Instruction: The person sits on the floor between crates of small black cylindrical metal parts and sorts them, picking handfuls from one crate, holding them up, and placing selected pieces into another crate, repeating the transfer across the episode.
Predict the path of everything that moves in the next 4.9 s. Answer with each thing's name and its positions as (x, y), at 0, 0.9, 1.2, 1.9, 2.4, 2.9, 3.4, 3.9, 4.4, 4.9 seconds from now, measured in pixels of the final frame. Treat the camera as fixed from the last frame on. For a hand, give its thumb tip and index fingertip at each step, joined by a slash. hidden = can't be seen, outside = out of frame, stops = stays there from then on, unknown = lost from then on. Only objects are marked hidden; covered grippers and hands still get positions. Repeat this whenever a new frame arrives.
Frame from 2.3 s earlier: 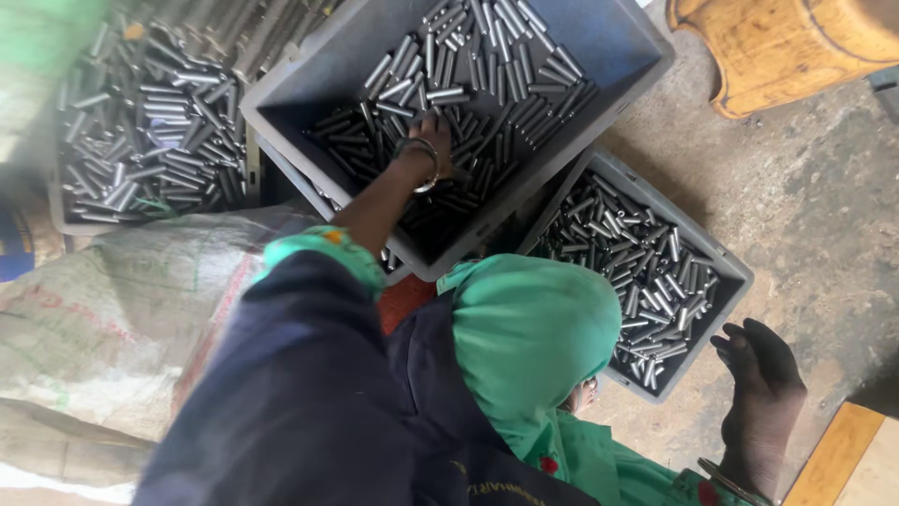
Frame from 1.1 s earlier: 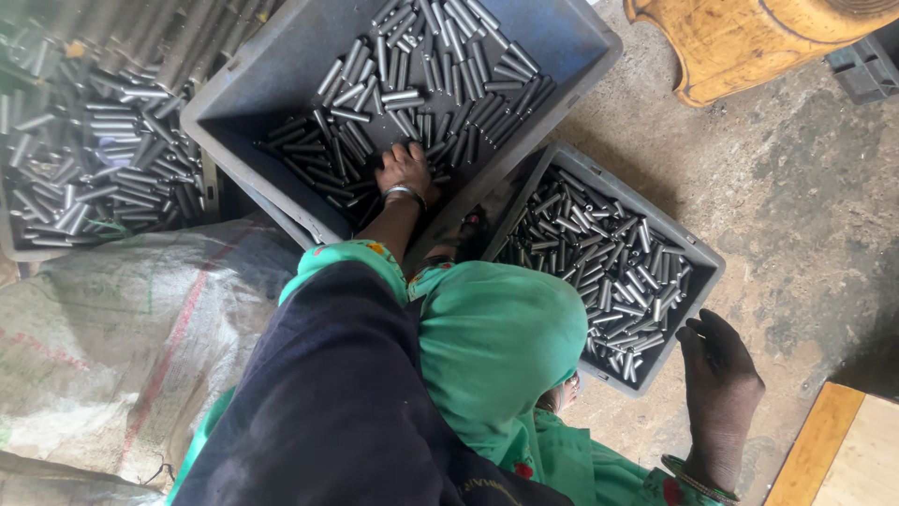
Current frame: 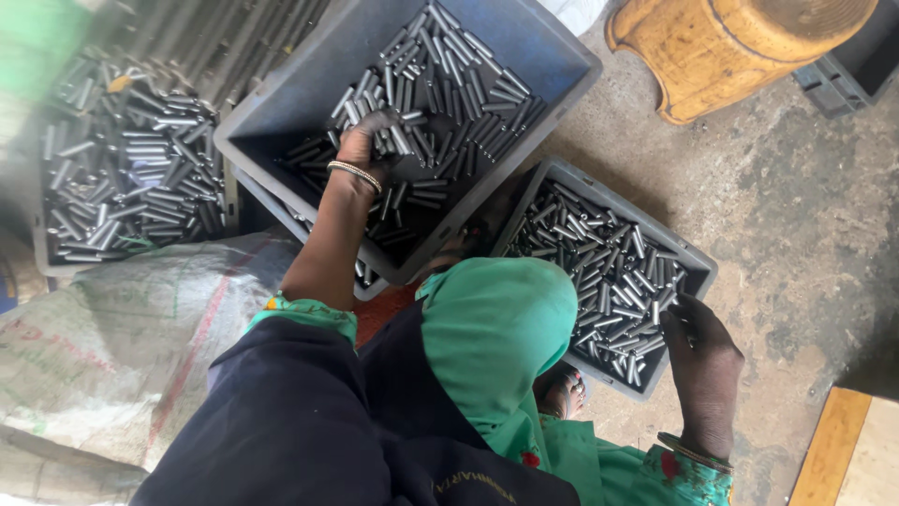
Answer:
bunch of dark metal tubes: (392, 136) (720, 340) (694, 336) (676, 334) (687, 305) (681, 310) (696, 337) (722, 340) (762, 356) (733, 345)
left hand: (392, 118)/(394, 114) (736, 358)/(752, 338) (705, 349)/(707, 327) (700, 341)/(699, 330) (695, 322)/(666, 314) (724, 349)/(675, 304) (748, 252)/(747, 286) (692, 232)/(750, 260) (766, 264)/(779, 265) (756, 253)/(768, 258)
right hand: (667, 317)/(684, 296) (675, 360)/(772, 315) (666, 373)/(738, 309) (648, 364)/(714, 300) (706, 334)/(686, 306) (595, 325)/(639, 333) (707, 334)/(709, 312) (693, 327)/(799, 345) (727, 337)/(813, 355) (698, 325)/(796, 343)

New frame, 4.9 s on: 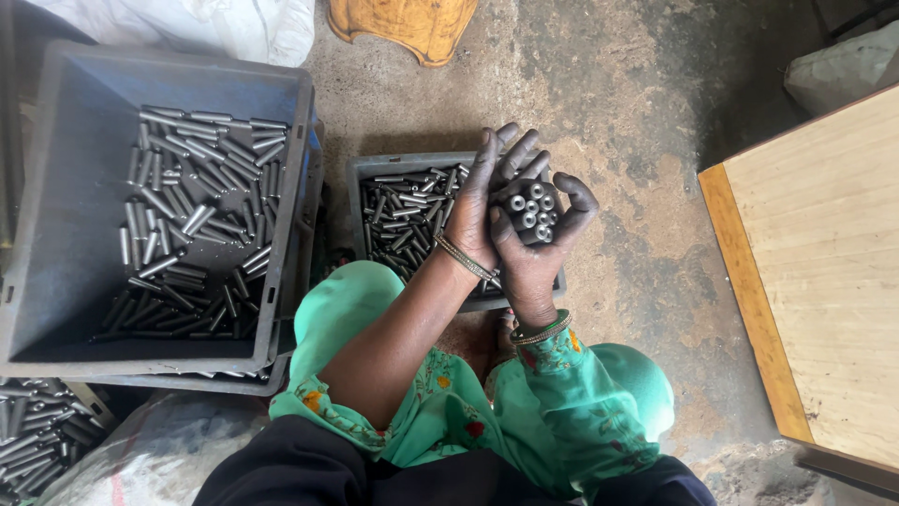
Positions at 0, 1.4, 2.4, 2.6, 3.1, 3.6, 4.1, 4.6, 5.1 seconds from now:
bunch of dark metal tubes: (531, 211) (808, 304) (851, 338) (854, 335) (800, 334) (790, 327) (776, 341) (880, 363) (632, 212)
left hand: (483, 138)/(518, 129) (428, 136)/(431, 134) (440, 142)/(429, 127) (440, 143)/(427, 128) (444, 144)/(426, 124) (444, 143)/(424, 119) (453, 145)/(430, 122) (462, 145)/(437, 121) (474, 152)/(453, 137)
right hand: (496, 216)/(564, 179) (758, 231)/(859, 229) (783, 242)/outside (774, 234)/outside (752, 214)/(888, 251) (765, 237)/(841, 224) (732, 269)/(741, 248) (802, 297)/(871, 289) (653, 170)/(660, 174)

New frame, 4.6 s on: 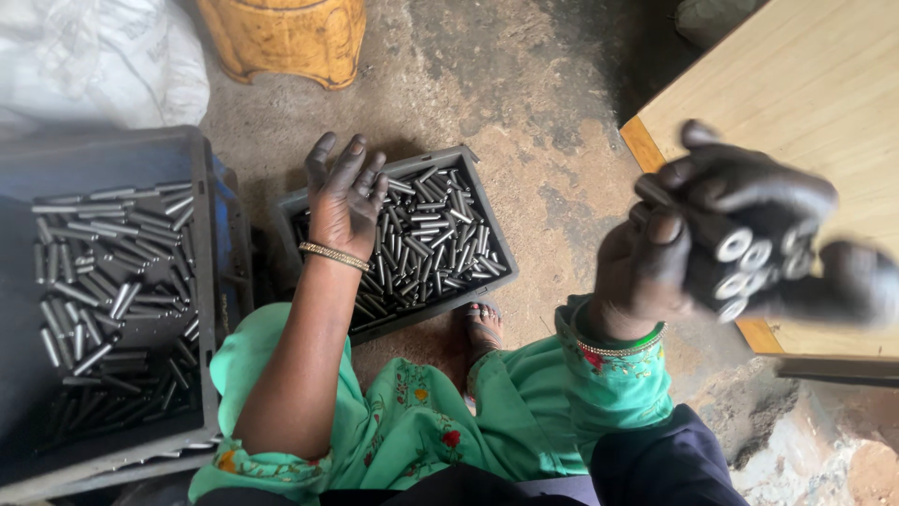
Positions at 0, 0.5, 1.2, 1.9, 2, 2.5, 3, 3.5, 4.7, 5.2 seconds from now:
bunch of dark metal tubes: (744, 256) (530, 176) (496, 198) (423, 206) hidden hidden hidden hidden hidden hidden
left hand: (357, 152)/(333, 135) (378, 156)/(357, 147) (378, 153)/(358, 143) (338, 141)/(317, 132) (338, 141)/(317, 132) (290, 134)/(272, 123) (115, 253)/(52, 281) (161, 196)/(72, 191) (218, 310)/(179, 305) (257, 314)/(193, 277)
right hand: (669, 214)/(721, 190) (537, 131)/(545, 133) (498, 173)/(502, 169) (411, 224)/(428, 205) (412, 227)/(437, 200) (451, 188)/(451, 168) (456, 223)/(449, 198) (449, 221)/(441, 196) (435, 230)/(423, 205) (437, 233)/(425, 205)

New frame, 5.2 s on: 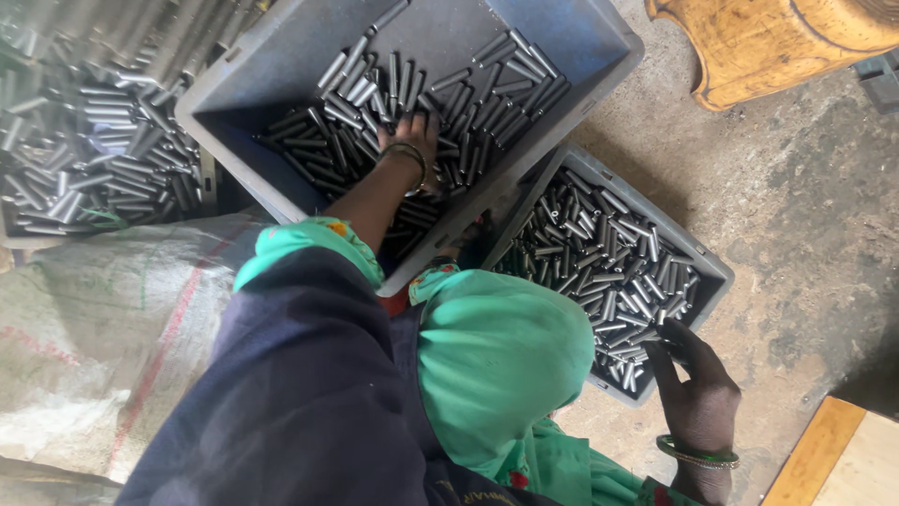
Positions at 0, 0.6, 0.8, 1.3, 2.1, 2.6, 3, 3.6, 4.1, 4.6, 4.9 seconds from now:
bunch of dark metal tubes: hidden hidden hidden hidden hidden (429, 112) (424, 107) (421, 102) (630, 237) (657, 417) (689, 386)
left hand: (434, 195)/(431, 117) (422, 180)/(434, 126) (426, 173)/(439, 135) (432, 131)/(416, 115) (460, 156)/(445, 113) (443, 121)/(439, 101) (453, 99)/(456, 99) (438, 75)/(438, 70) (660, 234)/(673, 225) (695, 393)/(680, 412) (708, 353)/(703, 353)
right hand: (651, 348)/(674, 321) (648, 354)/(667, 327) (655, 353)/(675, 327) (646, 352)/(664, 323) (649, 355)/(668, 326) (653, 358)/(672, 331) (650, 352)/(669, 327) (632, 341)/(649, 320) (671, 396)/(760, 341) (723, 409)/(691, 360) (674, 454)/(790, 374)

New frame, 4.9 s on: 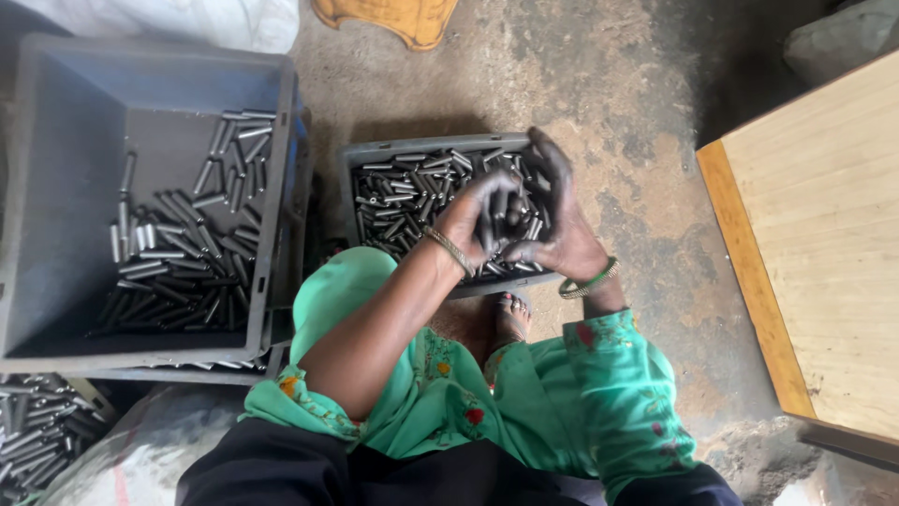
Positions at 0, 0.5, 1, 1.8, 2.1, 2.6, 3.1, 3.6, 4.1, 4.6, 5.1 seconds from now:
bunch of dark metal tubes: (508, 214) (481, 178) (466, 163) (490, 187) (505, 213) (499, 225) (496, 204) (512, 201) (562, 193) (532, 208) (605, 223)
left hand: (513, 183)/(515, 186) (487, 147)/(492, 146) (488, 145)/(486, 154) (508, 173)/(507, 173) (526, 210)/(527, 203) (523, 214)/(524, 212) (518, 185)/(512, 198) (536, 188)/(506, 194) (456, 145)/(517, 150) (438, 140)/(511, 134) (436, 110)/(486, 110)
right hand: (510, 261)/(536, 147) (484, 215)/(498, 197) (554, 200)/(569, 194) (493, 223)/(502, 199) (501, 268)/(528, 150) (493, 269)/(499, 178) (514, 200)/(514, 170) (508, 199)/(495, 193) (527, 201)/(562, 174) (485, 210)/(563, 179) (553, 184)/(651, 188)

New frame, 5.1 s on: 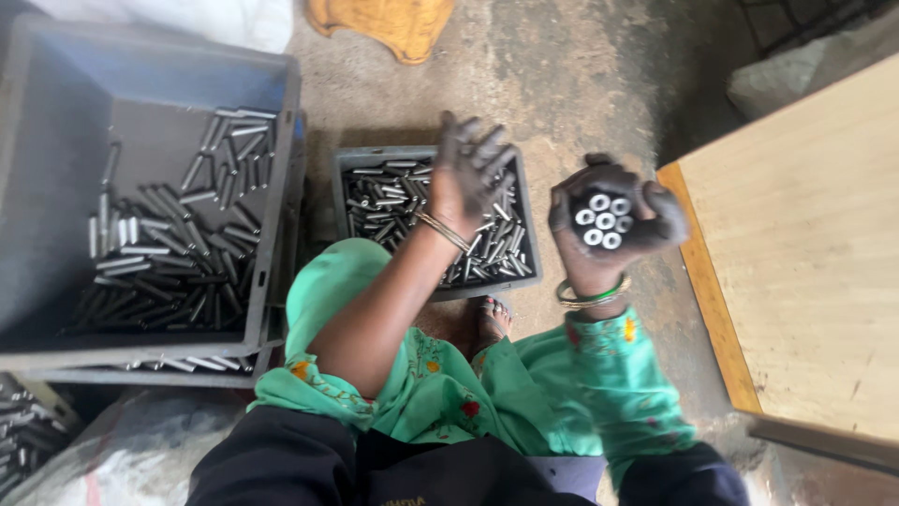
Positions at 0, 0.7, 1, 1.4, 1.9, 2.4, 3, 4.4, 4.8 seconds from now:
bunch of dark metal tubes: (604, 221) (825, 328) (825, 329) (883, 349) outside outside outside (491, 270) hidden
left hand: (443, 117)/(484, 121) (399, 122)/(407, 127) (404, 125)/(405, 126) (408, 128)/(401, 119) (414, 129)/(410, 121) (430, 129)/(418, 119) (430, 130)/(419, 122) (414, 119)/(407, 113) (425, 126)/(409, 122)
right hand: (556, 187)/(647, 190) (752, 227)/outside (749, 245)/outside (766, 230)/outside (837, 245)/outside outside (878, 266)/outside (480, 264)/(486, 251) (504, 220)/(520, 207)

